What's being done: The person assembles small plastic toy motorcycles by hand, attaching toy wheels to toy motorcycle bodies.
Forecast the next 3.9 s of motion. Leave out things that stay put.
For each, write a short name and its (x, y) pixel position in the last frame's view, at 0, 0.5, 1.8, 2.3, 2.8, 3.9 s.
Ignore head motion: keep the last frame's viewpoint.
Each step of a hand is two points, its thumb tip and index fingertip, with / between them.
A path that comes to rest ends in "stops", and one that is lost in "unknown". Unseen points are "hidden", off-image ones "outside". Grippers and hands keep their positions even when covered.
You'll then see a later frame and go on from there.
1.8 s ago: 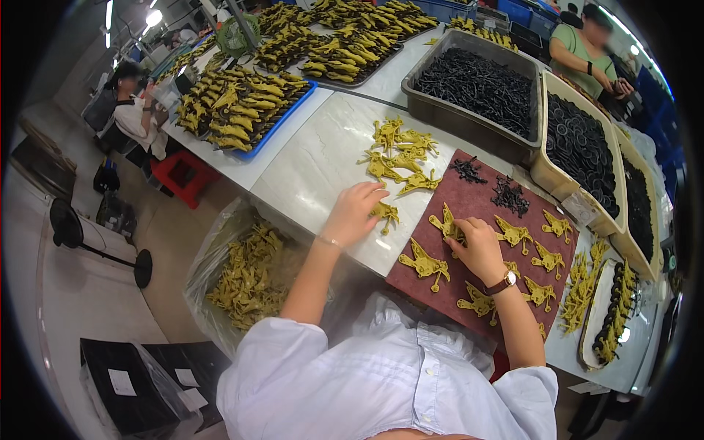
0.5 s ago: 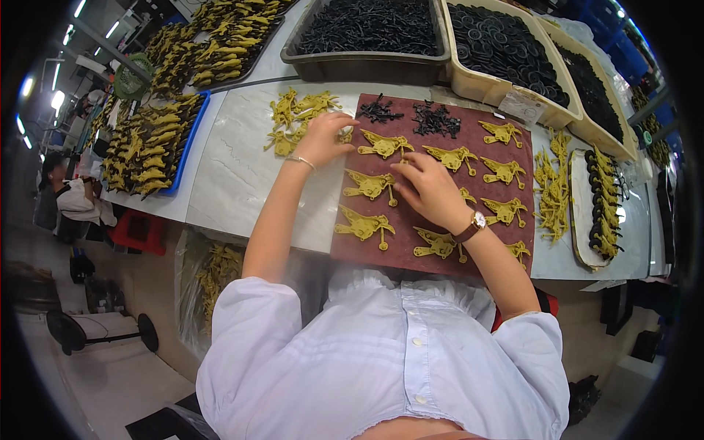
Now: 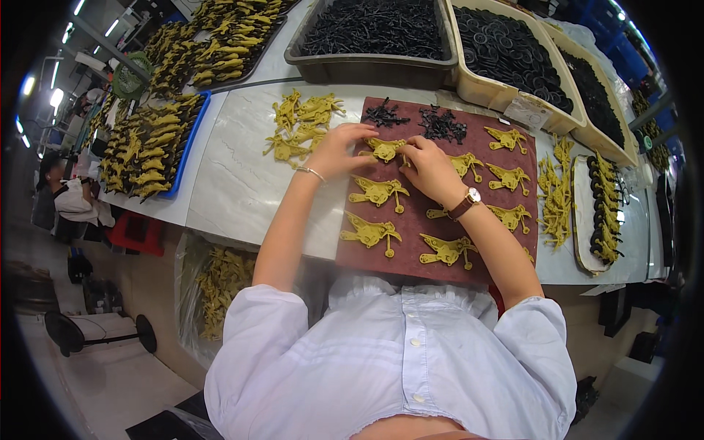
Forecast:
small black plastic rod part: hidden hidden hidden (373, 132) hidden (389, 139)
left hand: (371, 161)/(376, 135) (371, 162)/(375, 141) (392, 123)/(388, 106) (370, 134)/(372, 129) (389, 168)/(383, 144) (379, 165)/(380, 142)
right hand: (406, 169)/(401, 150) (382, 128)/(374, 110) (406, 112)/(402, 109) (408, 124)/(407, 120) (389, 122)/(391, 120) (397, 141)/(396, 137)

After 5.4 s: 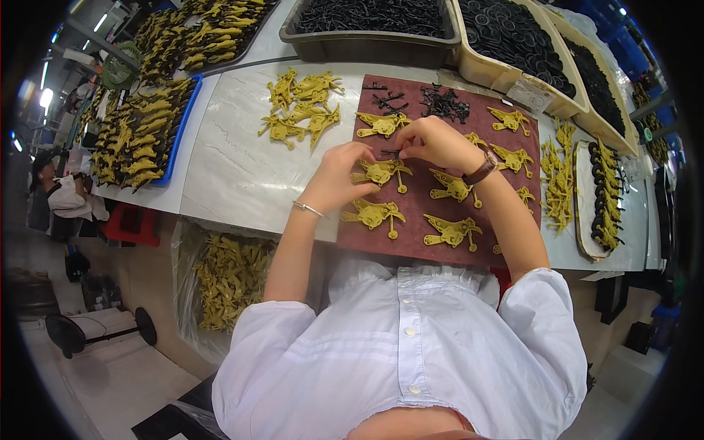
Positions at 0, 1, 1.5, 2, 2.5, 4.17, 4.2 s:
left hand: (373, 185)/(372, 156) (369, 186)/(392, 156) (371, 183)/(390, 150) (370, 182)/(393, 161) (415, 197)/(410, 170) (365, 223)/(389, 206) (365, 223)/(389, 206)
right hand: (403, 156)/(401, 149) (405, 154)/(401, 150) (403, 152)/(398, 146) (403, 153)/(398, 147) (414, 118)/(395, 128) (401, 195)/(397, 189) (402, 193)/(396, 187)

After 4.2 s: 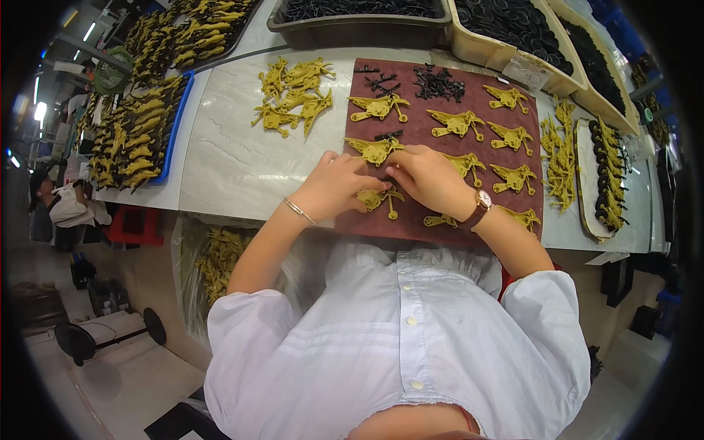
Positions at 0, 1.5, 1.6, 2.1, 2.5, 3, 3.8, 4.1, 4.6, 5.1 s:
left hand: (362, 206)/(386, 188) (457, 126)/(459, 107) (455, 129)/(458, 110) (452, 134)/(459, 110) (452, 134)/(465, 107) (452, 133)/(461, 110) (375, 85)/(377, 77) (372, 75)/(372, 69) (481, 138)/(486, 129) (485, 126)/(484, 115)
right hand: (399, 173)/(392, 168) (479, 101)/(475, 100) (476, 104)/(474, 102) (467, 113)/(465, 110) (469, 112)/(466, 108) (468, 112)/(466, 103) (488, 110)/(481, 103) (494, 116)/(485, 112) (490, 116)/(479, 124) (498, 139)/(494, 135)

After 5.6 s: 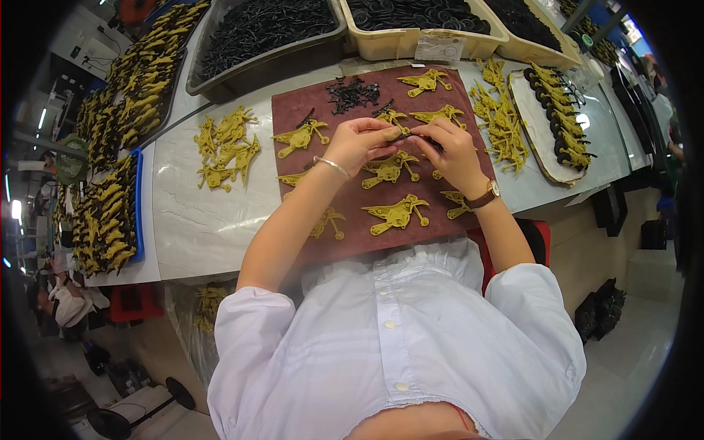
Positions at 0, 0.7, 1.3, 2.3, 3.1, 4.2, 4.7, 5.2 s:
small black plastic rod part: hidden hidden hidden (410, 159) (407, 190) stops
left hand: (393, 130)/(391, 128) (383, 184)/(398, 155) (383, 181)/(396, 152) (401, 171)/(396, 168) (389, 229)/(399, 191) (390, 230)/(407, 197) (385, 229)/(408, 201) (456, 224)/(466, 205)
right hand: (413, 144)/(415, 132) (404, 146)/(404, 141) (417, 124)/(403, 132) (421, 152)/(410, 158) (418, 191)/(418, 183) (414, 192)/(413, 184) (439, 183)/(433, 175) (482, 180)/(481, 172)

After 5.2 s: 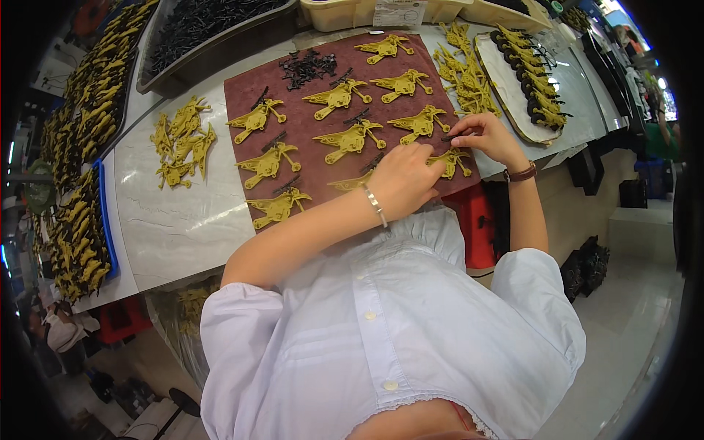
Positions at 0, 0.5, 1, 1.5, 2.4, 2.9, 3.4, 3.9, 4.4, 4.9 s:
handful of small black plastic parts: hidden hidden hidden hidden hidden hidden (250, 7) outside (231, 66) (244, 90)
left hand: (431, 191)/(440, 170) (433, 183)/(440, 169) (437, 184)/(440, 170) (421, 171)/(428, 144) (201, 217)/(191, 208) (214, 217)/(203, 208) stops
right hand: (454, 144)/(452, 136) (453, 155)/(452, 148) (453, 152)/(462, 142) (368, 11)/(374, 11) outside (245, 37)/(251, 15) (248, 21)/(252, 14) (242, 4)/outside (230, 82)/(228, 72) (232, 91)/(235, 88)

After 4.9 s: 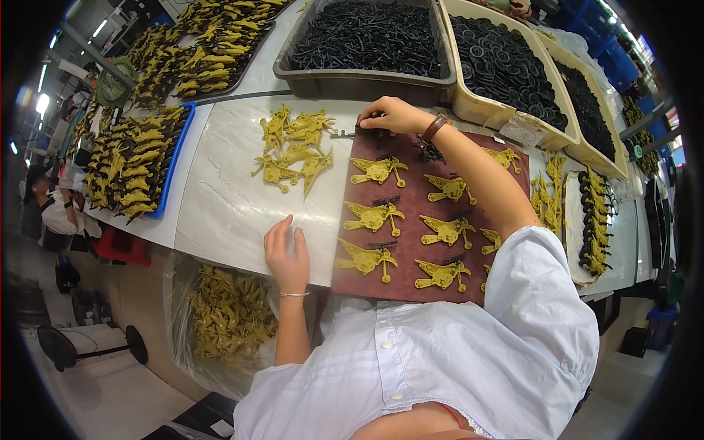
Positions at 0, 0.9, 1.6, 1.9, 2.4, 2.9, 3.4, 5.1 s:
small black plastic rod part: (342, 135) (347, 129) (403, 129) (489, 187) (511, 219) (513, 221) hidden (506, 225)
left hand: (298, 233)/(291, 219) (343, 138)/(342, 132) (406, 134)/(410, 129) (490, 197)/(489, 186) (509, 230)/(509, 217) (502, 234)/(505, 230) (497, 241)/(511, 228) (490, 206)/(504, 188)
right hand: (363, 128)/(363, 125) (374, 111)/(366, 117) (514, 143)/(500, 133) (530, 215)/(527, 210) (498, 263)/(501, 249) (499, 260)/(502, 248) (500, 262)/(502, 245) (510, 185)/(510, 181)

